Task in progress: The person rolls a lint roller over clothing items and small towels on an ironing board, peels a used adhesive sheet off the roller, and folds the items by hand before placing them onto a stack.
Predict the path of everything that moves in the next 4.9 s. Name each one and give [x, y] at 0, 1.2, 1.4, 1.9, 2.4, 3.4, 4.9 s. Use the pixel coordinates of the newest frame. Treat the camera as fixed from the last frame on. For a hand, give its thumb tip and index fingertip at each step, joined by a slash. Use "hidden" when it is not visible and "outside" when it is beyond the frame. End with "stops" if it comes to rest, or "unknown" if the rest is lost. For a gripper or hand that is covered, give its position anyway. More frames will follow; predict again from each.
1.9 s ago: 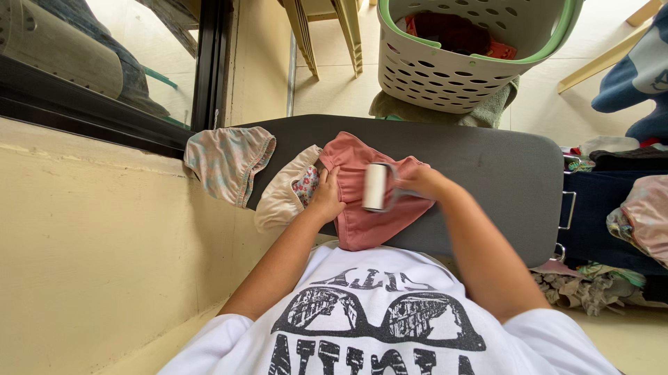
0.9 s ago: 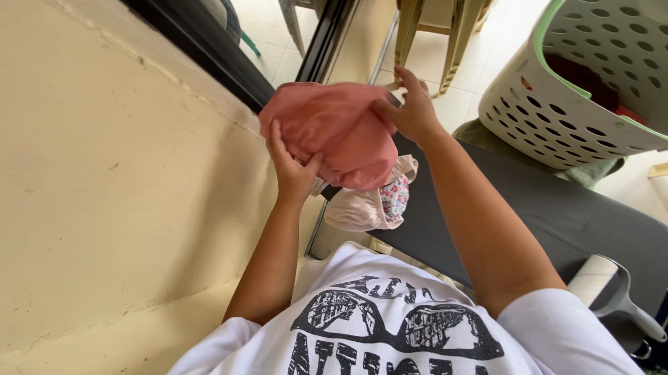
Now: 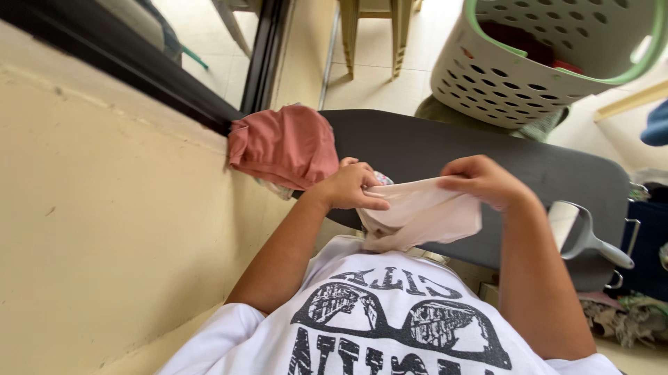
lint roller with grey handle: [576, 233] [546, 211] [478, 175] [532, 216] [550, 216] [552, 196] [486, 192]
cream underwear: [423, 214] [439, 193] [437, 194] [442, 196] [448, 195] [453, 188] [424, 200]
floral print underwear: [382, 180] [353, 206] [376, 195] stops
left hand: [383, 211]/[371, 202] [353, 202]/[354, 194] [368, 181]/[361, 160] [375, 193]/[366, 186] [377, 190]/[371, 197] [390, 215]/[387, 217] [385, 201]/[385, 198]
right hand: [441, 185]/[441, 189] [561, 251]/[564, 231] [477, 194]/[475, 196] [537, 220]/[544, 222] [551, 251]/[554, 248] [523, 236]/[530, 231] [488, 197]/[501, 209]

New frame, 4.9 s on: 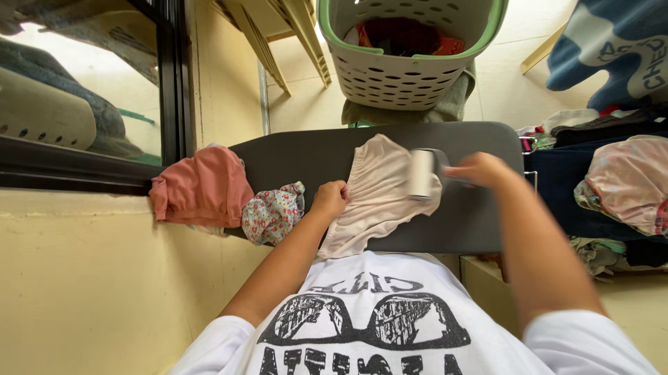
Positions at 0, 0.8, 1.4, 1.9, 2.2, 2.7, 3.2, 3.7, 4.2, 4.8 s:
lint roller with grey handle: [428, 174] [545, 196] [545, 196] [545, 196] [545, 196] [473, 188] [505, 168] [505, 168] [430, 154] [425, 176]
salmon pink underwear: [202, 189] [202, 189] [245, 158] [539, 178] outside [621, 183] stops
cream underwear: [376, 193] [382, 197] [421, 211] [421, 211] [421, 211] [421, 211] [409, 198] [421, 158] [396, 182] [403, 180]
pastel patterned underwear: [207, 229] [207, 229] [239, 213] hidden hidden hidden hidden hidden hidden hidden
left hand: [346, 198]/[345, 196] [330, 180]/[326, 171] [300, 146]/[296, 129] [487, 232]/[497, 176] [557, 256]/[576, 201] [452, 203]/[457, 187] [371, 150]/[372, 148] [350, 196]/[354, 191] [339, 205]/[325, 195] [345, 209]/[341, 207]
right hand: [445, 173]/[463, 181] [430, 192]/[428, 169] [338, 177]/[335, 163] [539, 171]/[543, 143] outside [515, 205]/[519, 203] [438, 179]/[441, 171] [462, 178]/[461, 171] [442, 168]/[441, 172] [445, 167]/[454, 166]

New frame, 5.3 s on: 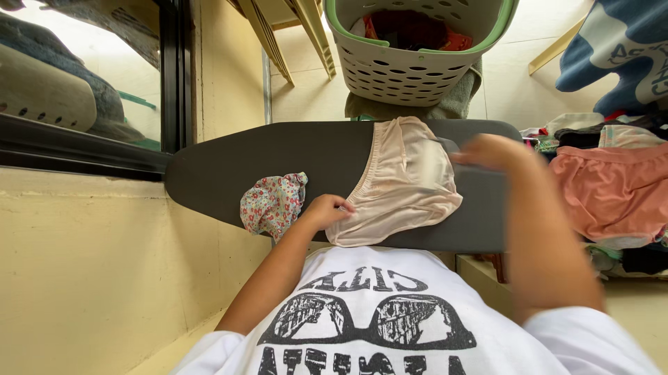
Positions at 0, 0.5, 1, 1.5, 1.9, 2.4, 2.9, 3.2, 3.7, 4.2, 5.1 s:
lint roller with grey handle: [436, 162] [440, 154] [502, 182] [540, 184] [540, 184] [540, 184] [540, 184] [540, 184] [540, 184] [540, 184] [463, 176]
cream underwear: [399, 185] [398, 194] [402, 193] [393, 189] [406, 187] [411, 176] [421, 189] [416, 214] [437, 186] [408, 178] [405, 180]
left hand: [348, 218]/[349, 211] [362, 206]/[355, 199] [356, 183]/[365, 186] [373, 178]/[371, 171] [350, 178]/[359, 171] [352, 223]/[344, 195] [406, 239]/[417, 197] [377, 226]/[357, 215] [349, 190]/[346, 176] [342, 193]/[338, 201] [345, 211]/[325, 195]
right hand: [454, 160]/[464, 161] [457, 151]/[470, 154] [507, 182]/[513, 172] [390, 161]/[382, 158] [438, 219]/[429, 220] [473, 209]/[452, 199] [416, 222]/[413, 217] [445, 241]/[451, 228] [491, 174]/[491, 166] [522, 177]/[528, 160] [477, 180]/[489, 175]

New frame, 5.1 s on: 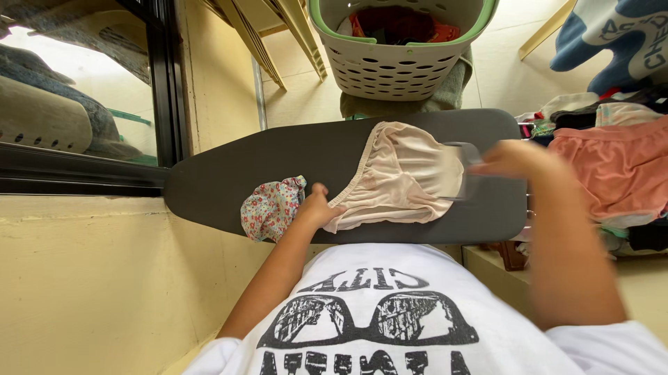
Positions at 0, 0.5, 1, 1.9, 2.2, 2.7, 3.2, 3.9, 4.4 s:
lint roller with grey handle: [457, 172] [471, 178] [487, 177] [510, 158] [510, 158] [510, 158] [471, 141] [373, 184] [396, 178]
cream underwear: [399, 177] [388, 189] [387, 197] [400, 194] [384, 181] [392, 156] [388, 177] [381, 175] [388, 182]
left hand: [342, 210]/[321, 194] [346, 204]/[348, 199] [351, 191]/[351, 173] [375, 166]/[384, 146] [357, 128]/[361, 114] [327, 196]/[326, 175] [331, 215]/[323, 212] [330, 214]/[323, 209] [348, 207]/[348, 200]
right hand: [475, 173]/[488, 167] [485, 173]/[498, 172] [486, 174]/[496, 173] [459, 203]/[454, 194] [442, 176]/[442, 174] [458, 178]/[457, 174] [460, 162]/[466, 155] [393, 185]/[397, 181] [415, 176]/[421, 175]

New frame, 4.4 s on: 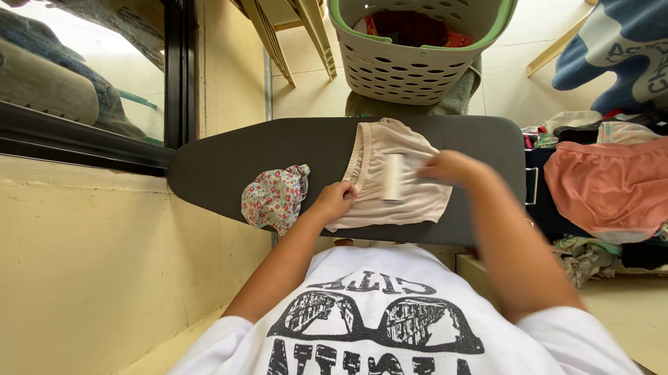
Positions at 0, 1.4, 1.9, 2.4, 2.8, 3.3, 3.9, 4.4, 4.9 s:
lint roller with grey handle: [402, 176] [489, 177] [504, 186] stops
cream underwear: [395, 179] [385, 193] [405, 205] outside [623, 188] stops
floral print underwear: [274, 198] [274, 198] [274, 198] [274, 198] [274, 198] [274, 198] [332, 202] [373, 193] [407, 200]
left hand: [353, 202]/[353, 195] [353, 212]/[338, 186] [411, 225]/[421, 193] [635, 155]/[647, 142] [554, 173]/[559, 128] [385, 189]/[388, 157] [328, 184]/[334, 176] [356, 173]/[360, 160] [320, 193]/[336, 195]
right hand: [421, 176]/[427, 175] [505, 178]/[505, 186] [424, 209]/[417, 212] outside [609, 239]/[617, 250] [393, 188]/[389, 185] [357, 196]/[353, 180] [397, 174]/[400, 170] [481, 145]/[476, 144]

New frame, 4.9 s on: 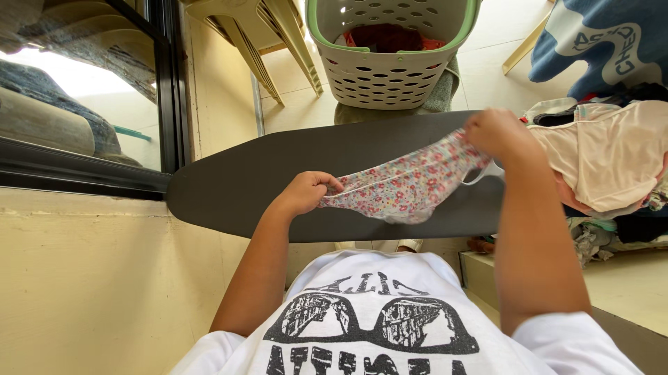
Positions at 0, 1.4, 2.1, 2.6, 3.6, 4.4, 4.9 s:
lint roller with grey handle: [484, 175] [466, 184] [374, 174] [380, 171] [482, 174] [432, 150] [420, 174]
floral print underwear: [407, 185] [374, 176] [357, 171] [357, 205] [353, 138] [367, 171] [363, 175]
left hand: [322, 190]/[338, 190] [313, 210]/[309, 210] [334, 171]/[327, 170] [334, 206]/[327, 207] [322, 117]/[316, 102] [318, 213]/[309, 203] [305, 221]/[296, 207]
right hand: [470, 132]/[465, 132] [464, 183]/[475, 186] [394, 175]/[408, 180] [397, 168]/[411, 175] [415, 149]/[421, 148] [462, 153]/[466, 169] [432, 170]/[452, 165]

